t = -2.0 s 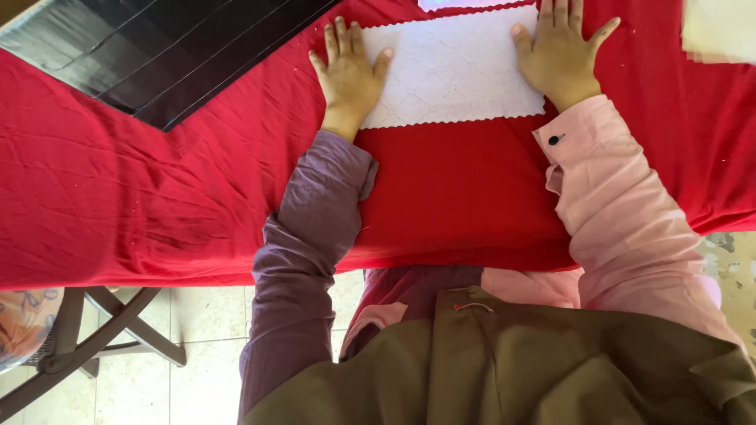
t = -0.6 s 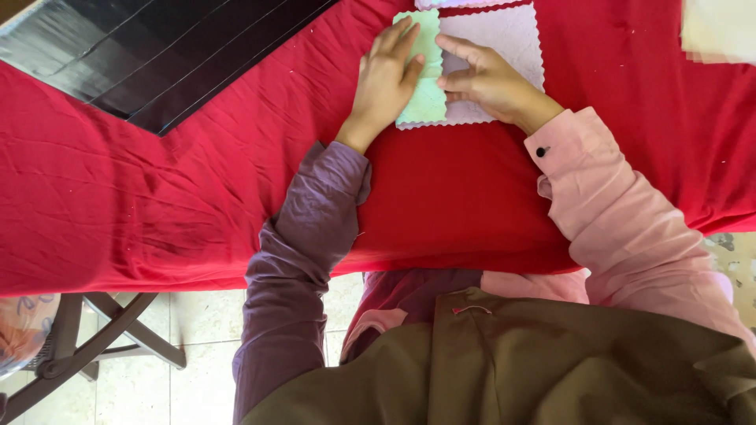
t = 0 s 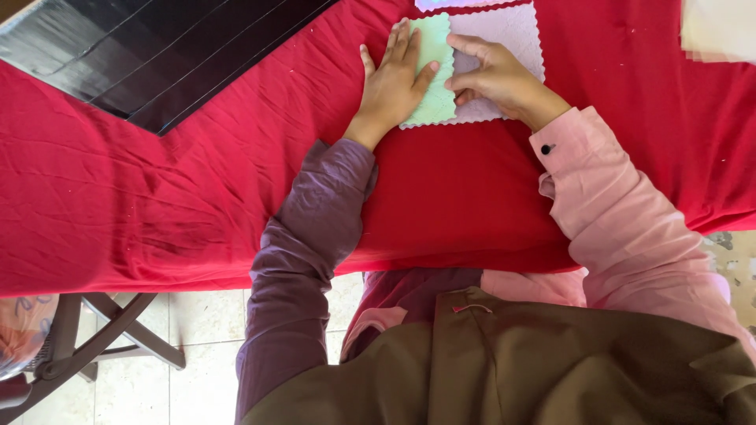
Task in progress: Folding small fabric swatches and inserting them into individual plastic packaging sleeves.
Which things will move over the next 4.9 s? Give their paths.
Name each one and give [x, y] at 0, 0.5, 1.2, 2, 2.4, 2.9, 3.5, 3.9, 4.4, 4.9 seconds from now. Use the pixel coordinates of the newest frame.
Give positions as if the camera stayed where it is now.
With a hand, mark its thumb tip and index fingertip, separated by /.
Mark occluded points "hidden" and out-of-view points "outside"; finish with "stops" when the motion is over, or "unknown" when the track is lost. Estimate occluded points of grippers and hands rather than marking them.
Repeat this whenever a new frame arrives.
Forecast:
mint green and lilac fabric swatch: [468, 65] [466, 66] [459, 65] [458, 66] [463, 67] [467, 66] [464, 65] [471, 57] [473, 69] [445, 74]
left hand: [436, 63]/[416, 29] [451, 79]/[415, 30] [440, 66]/[408, 27] [438, 119]/[414, 31] [412, 52]/[427, 41] [434, 73]/[437, 40] [462, 83]/[426, 29] [417, 40]/[427, 24] [448, 57]/[456, 25] [458, 52]/[470, 22]
right hand: [444, 84]/[449, 40] [431, 66]/[431, 26] [448, 50]/[455, 17] [428, 131]/[433, 42] [444, 54]/[438, 16] [434, 73]/[437, 32] [454, 61]/[454, 29] [521, 5]/[563, 34] [527, 73]/[540, 51] [442, 82]/[457, 74]

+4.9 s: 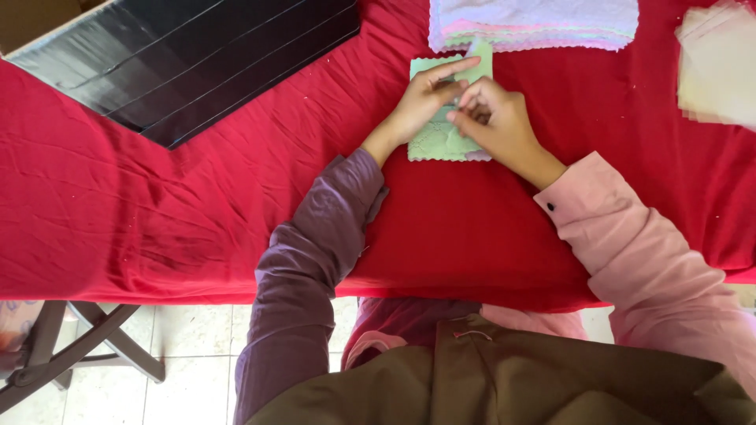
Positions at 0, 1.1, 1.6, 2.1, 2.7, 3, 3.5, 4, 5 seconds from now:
mint green and lilac fabric swatch: [451, 106] [442, 100] [444, 98] [445, 101] [448, 104] [449, 100] [467, 78] [475, 106] [474, 90]
left hand: [465, 87]/[479, 60] [423, 63]/[427, 51] [417, 62]/[426, 50] [463, 112]/[470, 100] [464, 83]/[466, 55] [456, 80]/[454, 51] [441, 72]/[426, 24] [428, 54]/[427, 44] [448, 123]/[434, 107]
right hand: [448, 115]/[463, 108] [430, 150]/[447, 153] [430, 151]/[440, 150] [456, 118]/[455, 124] [442, 163]/[434, 141] [435, 142]/[427, 142] [539, 59]/[511, 63] [528, 69]/[513, 68] [505, 123]/[510, 105]

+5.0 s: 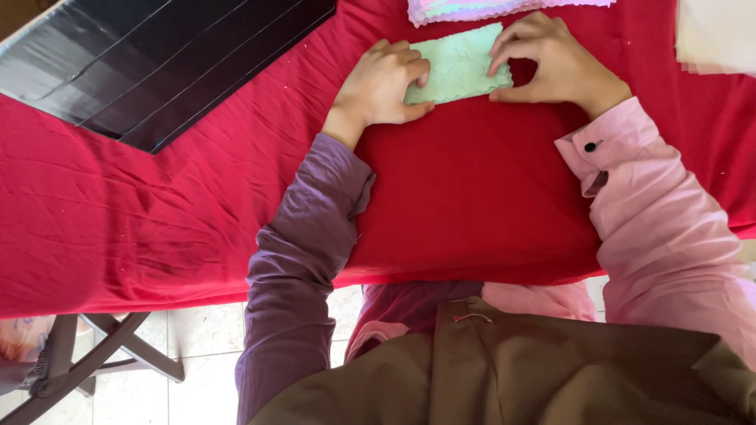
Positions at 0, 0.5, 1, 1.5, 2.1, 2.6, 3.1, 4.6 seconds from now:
left hand: [433, 104]/[416, 88] [407, 100]/[405, 100] [445, 79]/[444, 33] [459, 78]/[419, 35] [450, 65]/[398, 13] [450, 80]/[446, 36] [452, 107]/[414, 33] [415, 62]/[381, 29]
right hand: [492, 98]/[495, 79] [500, 90]/[505, 80] [443, 74]/[450, 18] [453, 68]/[462, 35] [513, 37]/outside [440, 78]/[450, 33] [472, 62]/[488, 18] [500, 49]/[509, 14]

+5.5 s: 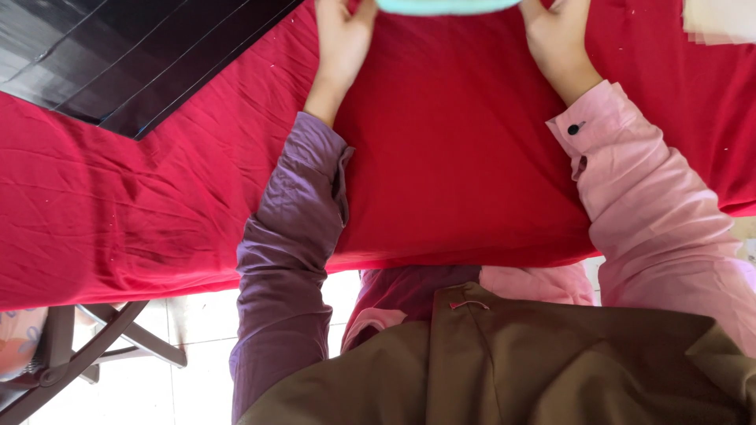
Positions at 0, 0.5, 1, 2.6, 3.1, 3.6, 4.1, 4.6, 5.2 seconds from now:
mint green and lilac fabric swatch: [434, 32] [431, 27] [437, 27] [440, 35] [455, 26] [440, 35] [448, 36] [458, 37] [455, 39]

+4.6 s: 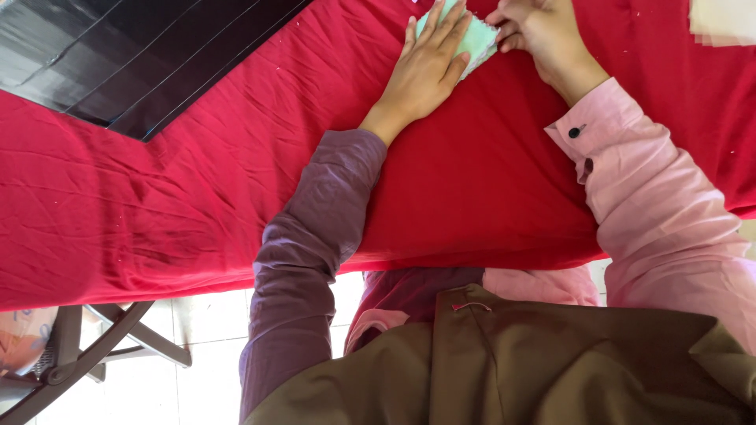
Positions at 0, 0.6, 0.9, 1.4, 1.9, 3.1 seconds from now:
left hand: [468, 52]/[470, 13] [465, 67]/[468, 20] [467, 54]/[451, 6] [468, 64]/[448, 4] [470, 56]/[448, 2] [432, 27]/outside
right hand: [501, 2]/[496, 11] [463, 36]/[451, 8] [427, 66]/[434, 9] [450, 41]/[459, 6] [467, 34]/outside [452, 56]/[450, 13]

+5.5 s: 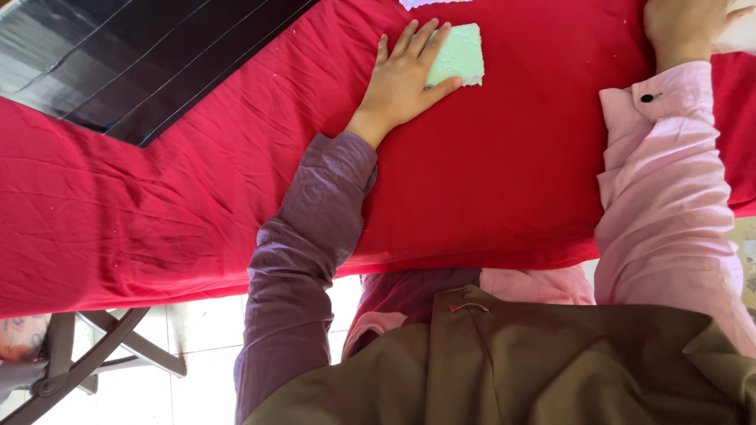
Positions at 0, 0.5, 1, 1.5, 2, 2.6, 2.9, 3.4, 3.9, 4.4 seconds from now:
mint green and lilac fabric swatch: [452, 56] [452, 56] [452, 56] [452, 56] [452, 56] [467, 65] [484, 60] [485, 41] [486, 38] [476, 44]
clear plastic packaging sleeve: hidden hidden hidden [457, 50] [429, 35] [371, 21] [364, 20] [377, 21] [385, 16] [389, 11]
left hand: [463, 80]/[447, 24] [462, 80]/[446, 25] [458, 75]/[445, 27] [426, 30]/outside [407, 23]/outside [383, 9]/[368, 15] [390, 15]/outside [398, 15]/[395, 1] [408, 18]/[415, 4] [419, 23]/[422, 4]

